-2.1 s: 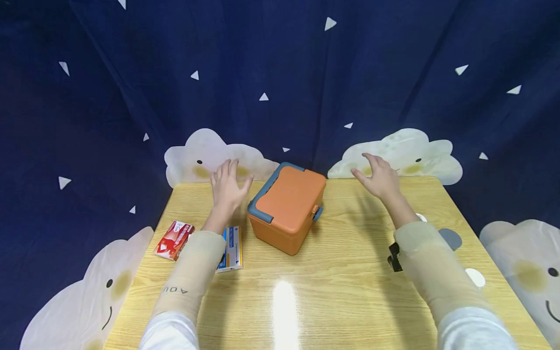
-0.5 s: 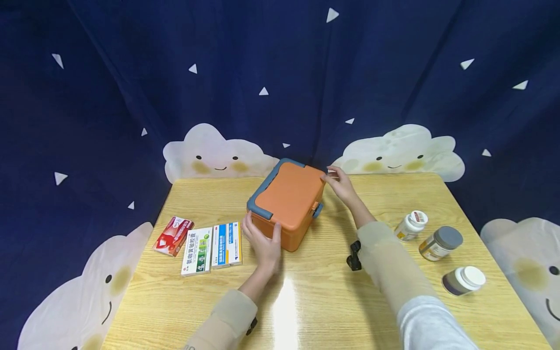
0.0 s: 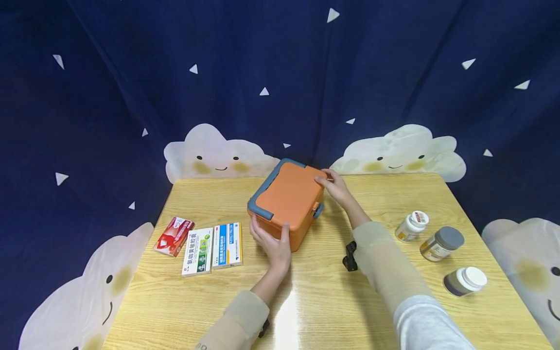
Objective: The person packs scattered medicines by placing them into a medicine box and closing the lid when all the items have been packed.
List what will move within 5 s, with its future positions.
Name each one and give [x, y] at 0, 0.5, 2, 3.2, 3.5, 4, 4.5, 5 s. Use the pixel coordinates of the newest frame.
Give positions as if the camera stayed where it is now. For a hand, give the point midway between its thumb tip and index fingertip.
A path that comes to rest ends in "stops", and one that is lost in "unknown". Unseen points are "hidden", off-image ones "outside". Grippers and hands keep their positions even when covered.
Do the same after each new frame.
orange medicine box with blue handle: [287, 204] [286, 204] [296, 205] [306, 209] [309, 211] [312, 214] [314, 216] [315, 218]
right hand: [321, 173] [320, 174] [330, 182] [345, 197] [348, 201] [351, 208] [352, 213] [353, 218]

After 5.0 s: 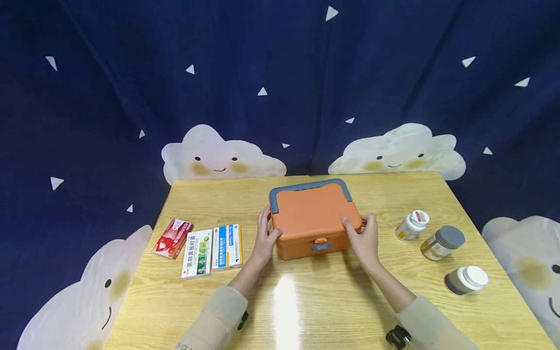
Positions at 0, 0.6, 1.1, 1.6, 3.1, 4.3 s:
orange medicine box with blue handle: [315, 219] [315, 223] [316, 226] [317, 229] stops
left hand: [278, 215] [277, 219] [277, 222] [278, 224] [278, 228] [283, 236]
right hand: [353, 219] [353, 224] [355, 229] [356, 235] [358, 240] [353, 234]

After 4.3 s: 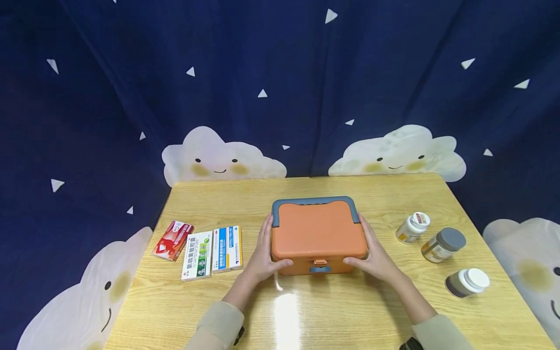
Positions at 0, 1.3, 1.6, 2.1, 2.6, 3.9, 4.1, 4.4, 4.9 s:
orange medicine box with blue handle: [318, 235] [318, 234] [319, 234] [319, 232] [318, 232] [318, 226] [318, 226] stops
left hand: [283, 237] [284, 227] [284, 222] [285, 208] [284, 197] [272, 182] [272, 180] [273, 182] [275, 187]
right hand: [354, 236] [354, 225] [355, 220] [357, 208] [363, 198] [364, 174] [364, 173] [357, 176] [352, 182]

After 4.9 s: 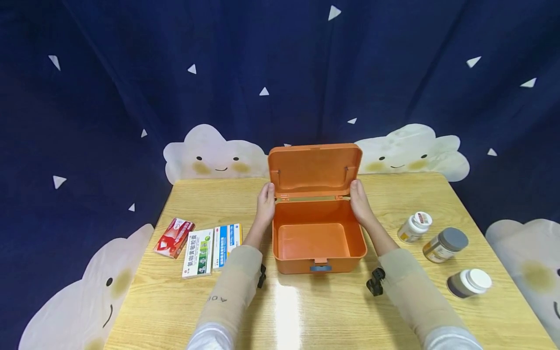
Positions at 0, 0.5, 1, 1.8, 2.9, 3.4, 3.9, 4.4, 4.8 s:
right hand: [354, 181] [351, 183] [350, 187] [349, 192] [349, 191] [349, 190] [353, 202] [357, 220] [357, 225]

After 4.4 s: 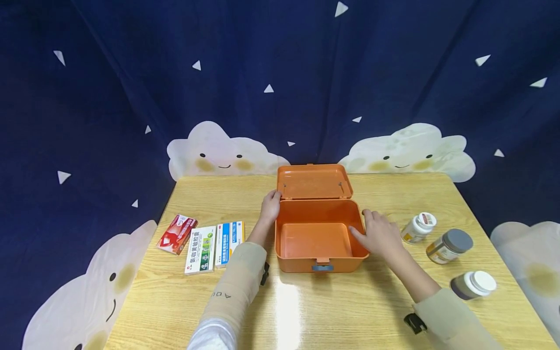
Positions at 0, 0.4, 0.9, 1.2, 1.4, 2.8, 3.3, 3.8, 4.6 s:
left hand: [281, 190] [281, 190] [281, 191] [276, 193] [273, 194] [241, 227] [237, 234] stops

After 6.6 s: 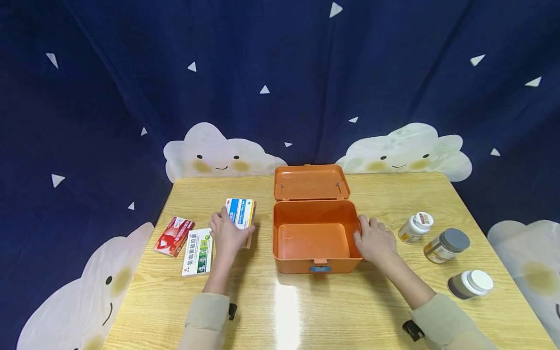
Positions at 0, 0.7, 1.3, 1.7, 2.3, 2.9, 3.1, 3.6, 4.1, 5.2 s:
blue and white medicine carton: [238, 221] [255, 204] [278, 199] [291, 199] [303, 206] [305, 212] [305, 214] [304, 219] [305, 224] [306, 233]
left hand: [242, 217] [257, 203] [278, 198] [291, 200] [303, 206] [308, 213] [309, 214] [310, 219] [310, 225] [311, 234]

